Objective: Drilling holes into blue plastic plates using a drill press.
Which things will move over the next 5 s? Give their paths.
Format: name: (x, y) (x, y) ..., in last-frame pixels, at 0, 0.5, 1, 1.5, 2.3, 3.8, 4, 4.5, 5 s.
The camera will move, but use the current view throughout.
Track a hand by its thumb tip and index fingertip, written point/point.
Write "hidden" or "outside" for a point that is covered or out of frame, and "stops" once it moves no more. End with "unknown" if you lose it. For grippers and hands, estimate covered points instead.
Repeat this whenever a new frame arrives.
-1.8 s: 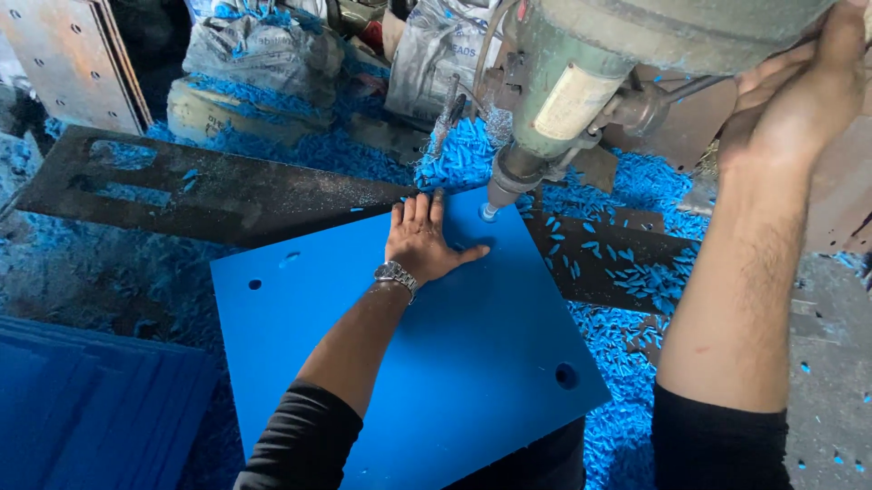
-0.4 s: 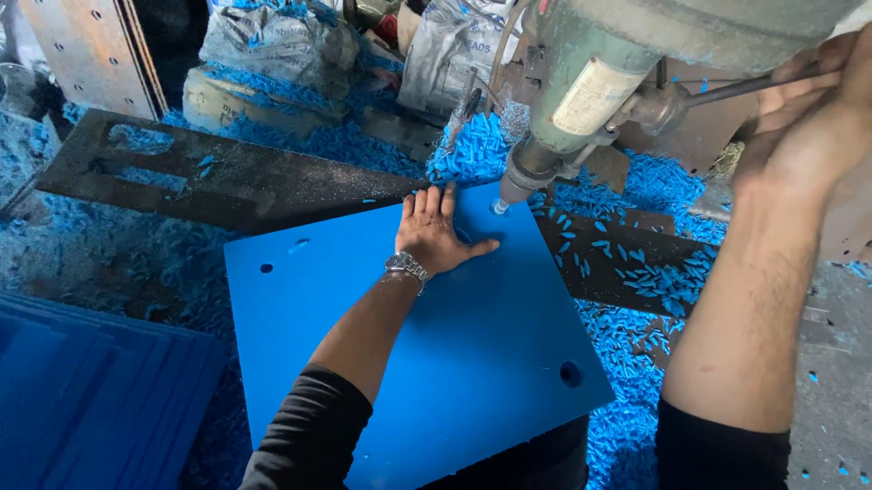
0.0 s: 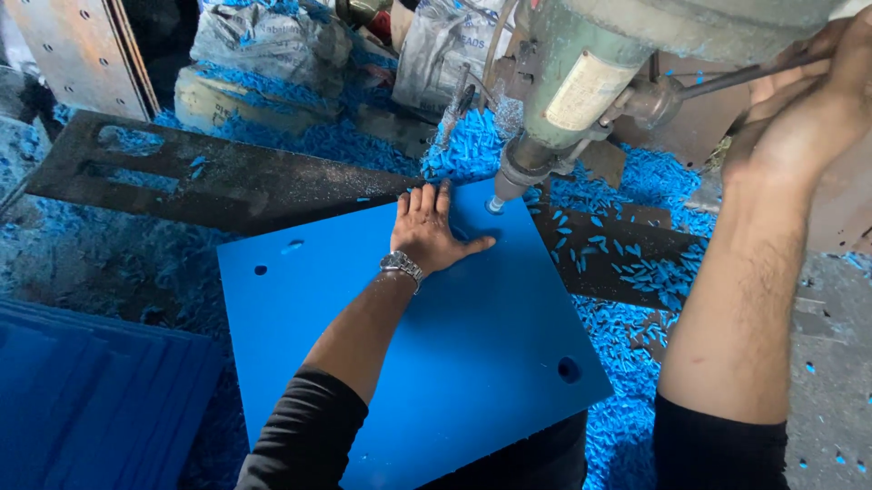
drill press metal feed handle: (688, 93) (695, 98) (694, 98) (696, 101) (694, 100) (692, 108) stops
right hand: outside/(821, 63) outside/(827, 74) outside/(821, 94) outside/(821, 96) (868, 89)/(811, 111) (850, 108)/(796, 127) (843, 106)/(793, 132) (844, 115)/(791, 146) (840, 128)/(785, 153)

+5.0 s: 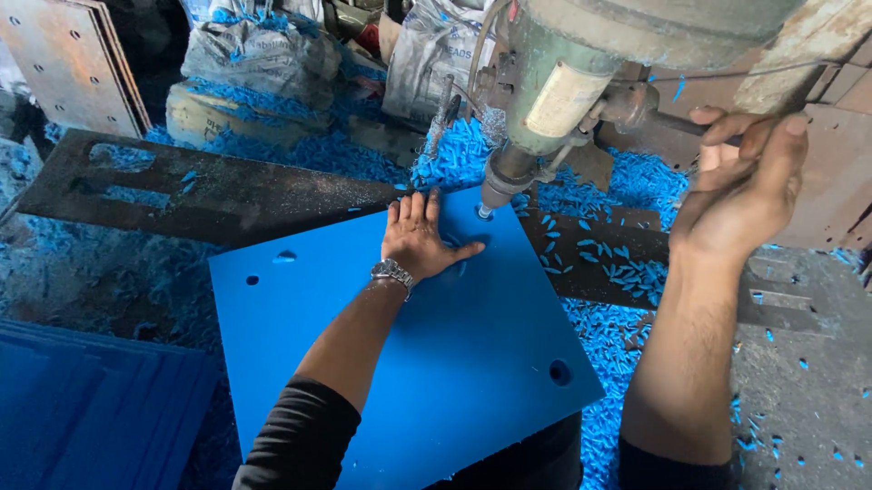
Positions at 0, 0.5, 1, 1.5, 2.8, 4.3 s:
right hand: (802, 132)/(754, 157) (802, 142)/(752, 161) (801, 145)/(754, 168) (799, 142)/(749, 140) (788, 159)/(737, 190) (764, 170)/(719, 182)

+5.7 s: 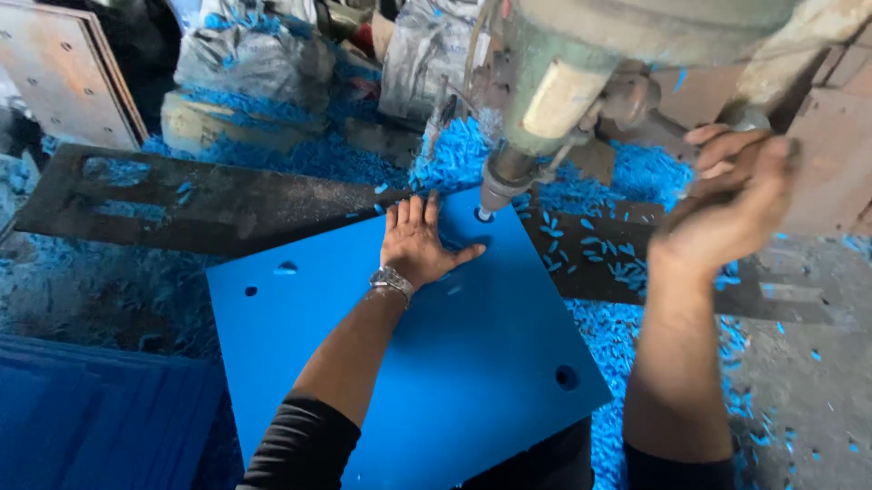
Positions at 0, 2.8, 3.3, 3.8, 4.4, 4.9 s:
blue plastic plate with corner holes: (407, 353) (363, 385) (379, 411) (422, 376) (427, 349) (428, 380)
left hand: (481, 248)/(428, 190) (249, 410)/(179, 388) (239, 402)/(220, 367) (294, 356)/(270, 329) (300, 339)/(276, 318) (296, 362)/(279, 332)
right hand: (786, 150)/(739, 165) (520, 467)/(495, 449) unknown

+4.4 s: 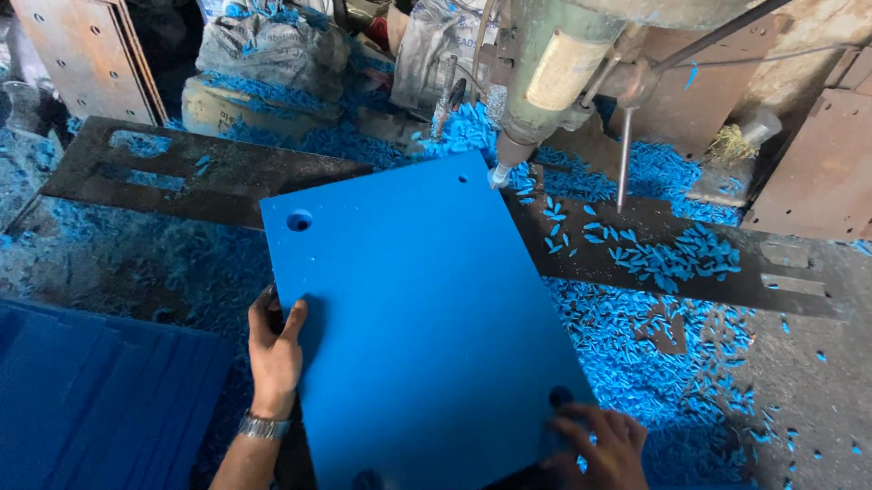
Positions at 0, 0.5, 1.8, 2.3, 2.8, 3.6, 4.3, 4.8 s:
blue plastic plate with corner holes: (422, 327) (423, 357) (433, 341) (428, 335) (429, 340) (432, 347) stops
left hand: (300, 309)/(278, 289) (295, 330)/(280, 302) (477, 221)/(439, 176) (482, 217)/(444, 171) (484, 230)/(444, 178) (486, 236)/(446, 183) stops
right hand: (550, 461)/(556, 425) (570, 458)/(562, 454) (561, 469)/(566, 456) (581, 417)/(592, 385) (832, 21)/(824, 25) (599, 223)/(592, 213) unknown

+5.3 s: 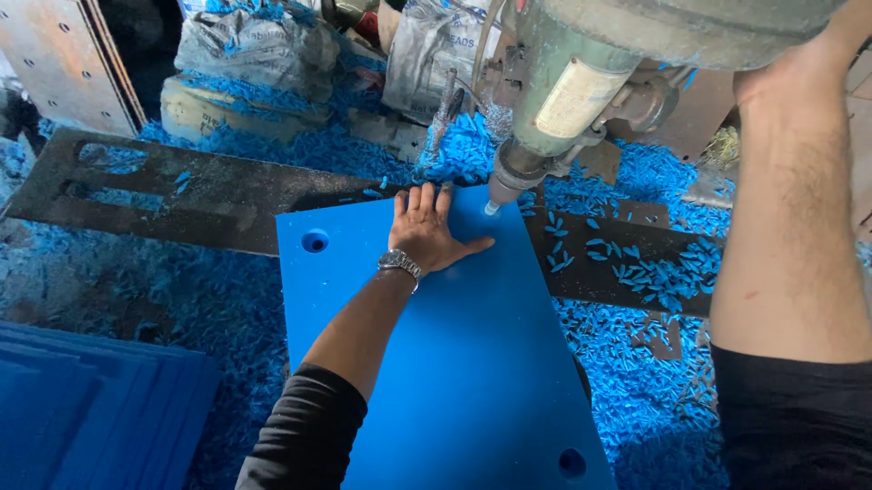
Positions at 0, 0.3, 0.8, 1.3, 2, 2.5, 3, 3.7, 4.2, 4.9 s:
drill press metal feed handle: hidden (655, 102) (656, 100) (655, 99) (657, 90) (659, 94) (663, 92) (668, 90) stops

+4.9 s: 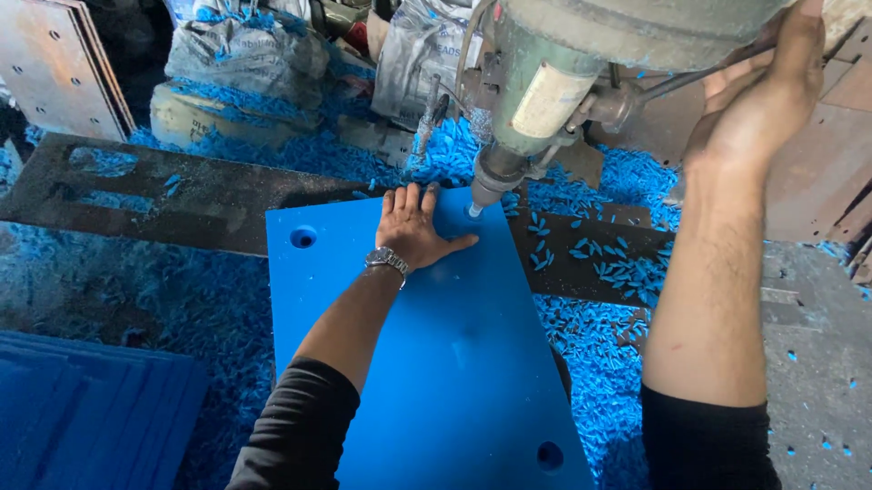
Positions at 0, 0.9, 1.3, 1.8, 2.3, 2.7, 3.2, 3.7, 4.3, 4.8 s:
drill press metal feed handle: (650, 94) (649, 102) (648, 103) (649, 104) (653, 103) (656, 105) (651, 111) (651, 115) (651, 117) (646, 122)
right hand: (821, 28)/(770, 53) (815, 45)/(773, 56) (812, 56)/(756, 78) (811, 70)/(764, 87) (807, 83)/(762, 89) (808, 87)/(775, 73) (798, 97)/(764, 95) (795, 106)/(757, 119) (796, 120)/(746, 137) (786, 139)/(742, 153)

